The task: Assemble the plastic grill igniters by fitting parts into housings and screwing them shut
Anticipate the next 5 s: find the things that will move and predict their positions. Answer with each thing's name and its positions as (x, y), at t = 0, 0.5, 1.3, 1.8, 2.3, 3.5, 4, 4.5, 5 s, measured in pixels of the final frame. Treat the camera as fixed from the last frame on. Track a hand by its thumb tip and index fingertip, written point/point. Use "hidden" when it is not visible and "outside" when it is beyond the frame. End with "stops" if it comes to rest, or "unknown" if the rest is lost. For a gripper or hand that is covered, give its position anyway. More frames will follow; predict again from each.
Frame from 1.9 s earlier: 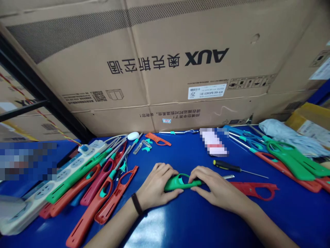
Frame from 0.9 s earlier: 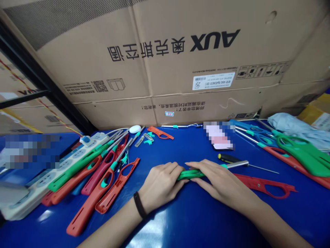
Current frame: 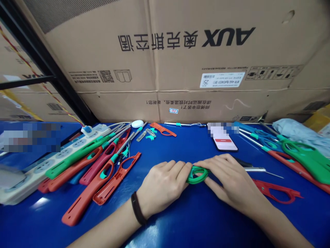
green grill igniter with metal tube: (196, 175) (196, 178) (184, 164) (181, 173) (186, 166) stops
left hand: (191, 177)/(191, 167) (193, 181)/(189, 175) (187, 171)/(183, 179) (188, 183)/(168, 183) (176, 171)/(180, 162) (177, 173)/(183, 160) (176, 172)/(183, 163) stops
right hand: (204, 173)/(196, 169) (204, 174)/(195, 172) (201, 171)/(197, 165) (195, 182)/(186, 172) (200, 175)/(198, 169) (200, 172)/(192, 167) (200, 173)/(193, 170) stops

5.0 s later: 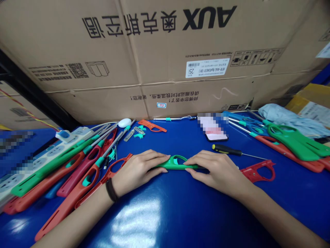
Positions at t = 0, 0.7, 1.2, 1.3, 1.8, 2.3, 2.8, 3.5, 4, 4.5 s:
green grill igniter with metal tube: (175, 164) (176, 163) (175, 162) (174, 162) (173, 161) (170, 167) (176, 165) (179, 170) (181, 168) (176, 167)
left hand: (167, 171)/(173, 160) (168, 171)/(172, 159) (167, 171)/(171, 159) (167, 172)/(172, 160) (162, 170)/(171, 159) (165, 173)/(168, 165) (164, 173)/(167, 165) (177, 174)/(180, 169) (179, 176)/(181, 163) (177, 173)/(175, 169)
right hand: (190, 169)/(185, 167) (192, 165)/(184, 164) (191, 170)/(181, 162) (185, 172)/(176, 164) (179, 169)/(174, 163) (178, 170)/(171, 162) (182, 171)/(175, 159) (185, 171)/(179, 168) (184, 172)/(179, 167) (182, 171)/(176, 163)

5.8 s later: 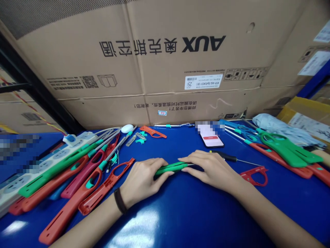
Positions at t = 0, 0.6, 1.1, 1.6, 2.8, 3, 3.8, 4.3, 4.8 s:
green grill igniter with metal tube: (176, 167) (175, 171) (176, 167) (176, 169) (196, 189) (194, 190) (186, 155) (182, 167) (181, 164)
left hand: (172, 173)/(167, 171) (174, 175)/(174, 171) (167, 175)/(169, 165) (169, 175)/(169, 172) (192, 196)/(191, 179) (195, 197)/(193, 195) (170, 161)/(180, 182) (181, 177)/(183, 179) (175, 172)/(177, 176)
right hand: (184, 169)/(178, 161) (181, 173)/(177, 169) (186, 167)/(181, 164) (182, 172)/(178, 168) (193, 163)/(196, 179) (192, 165)/(197, 183) (199, 147)/(193, 149) (187, 169)/(184, 158) (186, 165)/(181, 157)

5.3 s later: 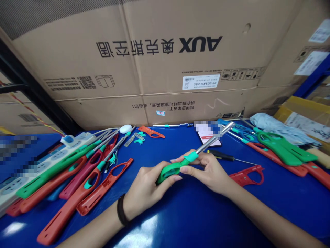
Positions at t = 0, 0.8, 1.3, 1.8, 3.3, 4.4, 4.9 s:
green grill igniter with metal tube: (175, 168) (171, 170) (169, 172) (167, 172) (172, 174) (166, 177) (162, 184)
left hand: (179, 178)/(176, 173) (180, 175)/(175, 179) (179, 169)/(176, 178) (174, 163)/(175, 181) (177, 181)/(178, 170) (180, 180)/(176, 193) (178, 173)/(182, 189)
right hand: (179, 169)/(174, 163) (189, 150)/(182, 147) (194, 140)/(188, 137) (184, 150)/(175, 159) (178, 177)/(174, 166) (182, 168)/(175, 166) (178, 166)/(172, 164)

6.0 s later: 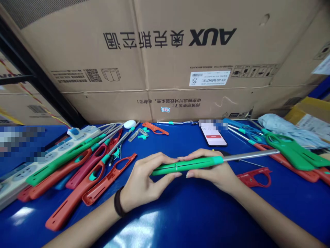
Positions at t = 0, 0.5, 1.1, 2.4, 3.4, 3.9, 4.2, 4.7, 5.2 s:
green grill igniter with metal tube: (192, 165) (194, 167) (202, 157) (202, 155) (188, 157) (186, 157) (181, 152) (181, 154) (176, 145)
left hand: (179, 175)/(180, 167) (181, 178)/(180, 173) (176, 167)/(175, 162) (177, 169)/(175, 166) (184, 168)/(176, 180) (182, 170)/(172, 182) (177, 167)/(168, 176) (177, 170)/(167, 177) (170, 157)/(167, 170)
right hand: (187, 178)/(185, 161) (186, 178)/(185, 165) (195, 164)/(195, 153) (198, 156)/(196, 151) (188, 149)/(180, 146) (187, 148)/(181, 150) (188, 154)/(191, 150) (186, 156)/(182, 156) (188, 155)/(192, 145)

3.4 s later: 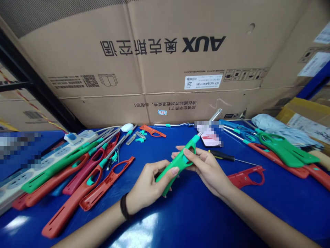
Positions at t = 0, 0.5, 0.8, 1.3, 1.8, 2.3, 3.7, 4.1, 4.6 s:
green grill igniter with metal tube: (184, 158) (182, 158) (177, 154) (177, 156) (172, 147) (176, 145) (182, 151) (185, 145) (167, 154)
left hand: (180, 169)/(173, 182) (178, 171)/(170, 184) (174, 169)/(165, 178) (174, 171)/(164, 178) (167, 159)/(164, 172) (168, 150)/(174, 174) (178, 161)/(188, 157) (183, 162)/(183, 174) (174, 152)/(170, 163)
right hand: (184, 151)/(176, 148) (183, 150)/(177, 151) (184, 156)/(187, 151) (183, 157)/(179, 158) (184, 156)/(188, 147) (174, 164)/(182, 147) (181, 149)/(180, 149) (178, 143)/(174, 150) (174, 163)/(172, 155)

